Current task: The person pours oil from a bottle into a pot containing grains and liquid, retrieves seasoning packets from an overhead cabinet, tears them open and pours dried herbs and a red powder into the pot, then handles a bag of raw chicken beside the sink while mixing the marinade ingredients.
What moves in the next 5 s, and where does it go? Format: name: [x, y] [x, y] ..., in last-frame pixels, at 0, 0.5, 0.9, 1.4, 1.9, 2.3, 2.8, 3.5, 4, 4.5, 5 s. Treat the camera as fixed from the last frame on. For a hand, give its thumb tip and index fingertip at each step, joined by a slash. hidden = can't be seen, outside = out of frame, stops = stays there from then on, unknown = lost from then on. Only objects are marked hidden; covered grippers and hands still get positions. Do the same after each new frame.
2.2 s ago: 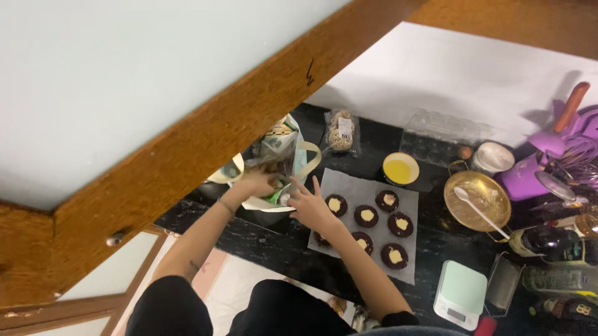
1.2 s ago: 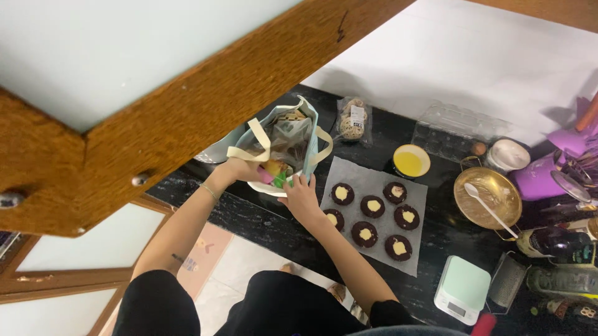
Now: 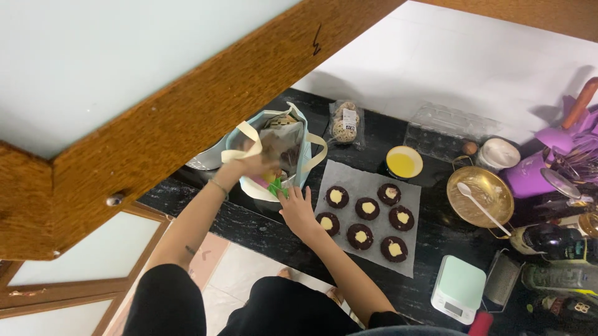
left hand: [261, 150]/[257, 140] [267, 185]/[265, 164] [334, 185]/[331, 181] outside outside outside outside outside unknown

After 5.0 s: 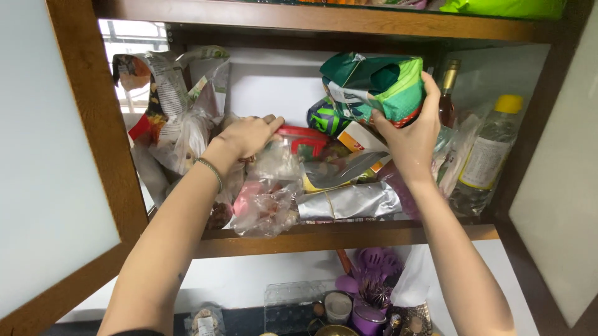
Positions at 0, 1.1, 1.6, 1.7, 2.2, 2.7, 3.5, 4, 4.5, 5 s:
green floral-patterned pouch: [376, 89] [384, 79] [376, 83] [375, 81] [383, 91] [337, 92] [269, 117] hidden hidden hidden
clear round container with red handle: [288, 157] [288, 152] [279, 155] [283, 147] [275, 121] [239, 163] outside outside outside outside
round red lid: [294, 134] [288, 130] [282, 136] [284, 127] [281, 89] [220, 104] outside outside outside outside
left hand: [283, 140]/[276, 126] [288, 155]/[299, 135] [292, 150]/[302, 119] [290, 159]/[296, 121] [271, 127]/[296, 90] [227, 180]/[211, 111] outside outside outside outside
right hand: [375, 111]/[419, 70] [385, 100]/[425, 64] [378, 96]/[425, 64] [376, 99]/[420, 65] [380, 110]/[423, 83] [329, 112]/[361, 77] [302, 171]/[297, 157] outside outside outside

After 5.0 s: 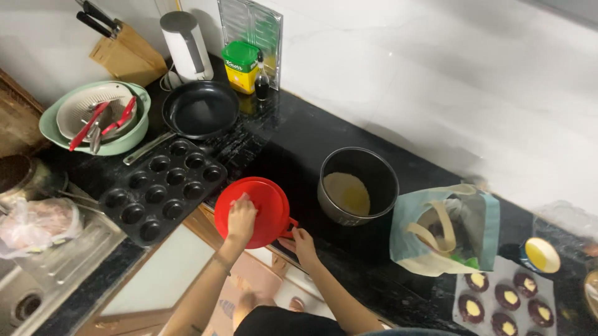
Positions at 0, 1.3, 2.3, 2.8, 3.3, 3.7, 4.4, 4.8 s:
clear round container with red handle: [263, 233] [253, 230] [266, 206] [259, 203] stops
round red lid: [252, 211] [251, 208] [255, 149] [265, 149] stops
small green and yellow packet: hidden hidden [266, 219] [252, 217] [268, 147] [272, 159] stops
clear plastic bag of green beans: hidden hidden [267, 226] [267, 226] [267, 226] [271, 226] [279, 205] [335, 246]
left hand: [255, 209]/[247, 202] [279, 239]/[276, 205] [238, 157]/[244, 156] [235, 205]/[228, 192] [263, 227]/[265, 220] [253, 219]/[261, 210] [258, 209]/[263, 202] [334, 250]/[342, 240]
right hand: [293, 226]/[287, 232] [295, 228]/[286, 228] [305, 229]/[297, 225] [268, 219]/[265, 206] [272, 156]/[277, 147] [274, 238]/[280, 231] [304, 222]/[303, 214] [345, 251]/[345, 244]

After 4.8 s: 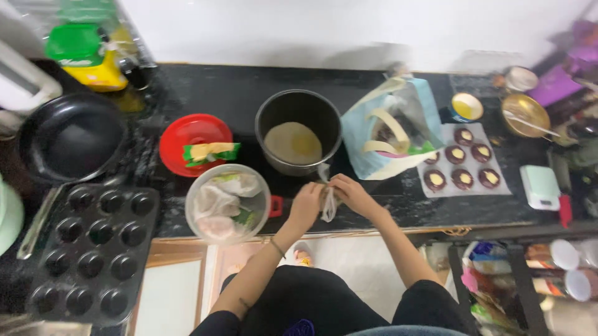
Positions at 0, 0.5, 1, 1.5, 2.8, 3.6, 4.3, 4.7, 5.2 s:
clear plastic bag of green beans: [326, 196] [323, 194] [324, 194] [324, 197] [322, 204] [324, 198] [325, 191] [329, 172] [328, 176]
left hand: [324, 197]/[325, 184] [319, 195]/[315, 194] [310, 196]/[308, 194] [317, 196]/[319, 186] [319, 198]/[318, 187] [307, 186]/[308, 182] [303, 192]/[298, 179] [314, 185]/[319, 185] [309, 193]/[312, 168]
right hand: [333, 192]/[330, 186] [328, 199]/[328, 195] [339, 194]/[337, 189] [330, 196]/[327, 193] [327, 200]/[322, 182] [324, 204]/[328, 184] [336, 193]/[332, 189] [341, 169]/[338, 153] [343, 178]/[343, 156]

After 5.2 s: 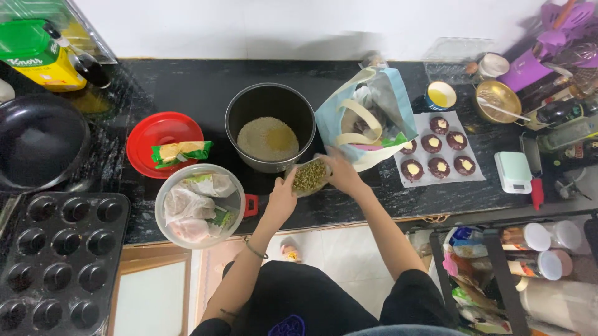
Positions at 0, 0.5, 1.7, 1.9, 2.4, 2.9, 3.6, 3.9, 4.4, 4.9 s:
clear plastic bag of green beans: [310, 176] [312, 178] [316, 183] [316, 185] [312, 190] [306, 193] [303, 190] [306, 189] [311, 187] [305, 189]
right hand: [326, 177]/[326, 154] [346, 168]/[345, 166] [287, 188]/[295, 168] [293, 188]/[295, 173] [297, 175]/[293, 178] [308, 166]/[306, 171] [267, 126]/[262, 117] [292, 132]/[285, 130] [293, 189]/[289, 187] [292, 170]/[287, 172]

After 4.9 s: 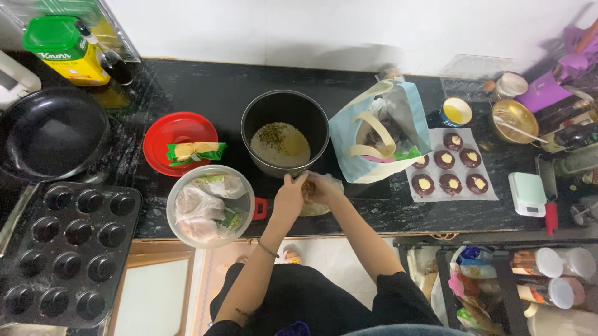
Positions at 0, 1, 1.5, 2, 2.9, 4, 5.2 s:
clear plastic bag of green beans: [318, 194] [315, 190] [317, 191] [320, 192] [315, 211] stops
left hand: [300, 191]/[307, 173] [298, 191]/[305, 168] [299, 189]/[304, 172] [299, 197]/[308, 176] [294, 192]/[294, 191] [299, 192]/[300, 188] [296, 195]/[295, 184]
right hand: [305, 174]/[300, 175] [285, 115]/[285, 111] [314, 148]/[309, 148] [342, 191]/[347, 194] [296, 214]/[295, 208] [303, 205]/[304, 209] [316, 168]/[318, 165]

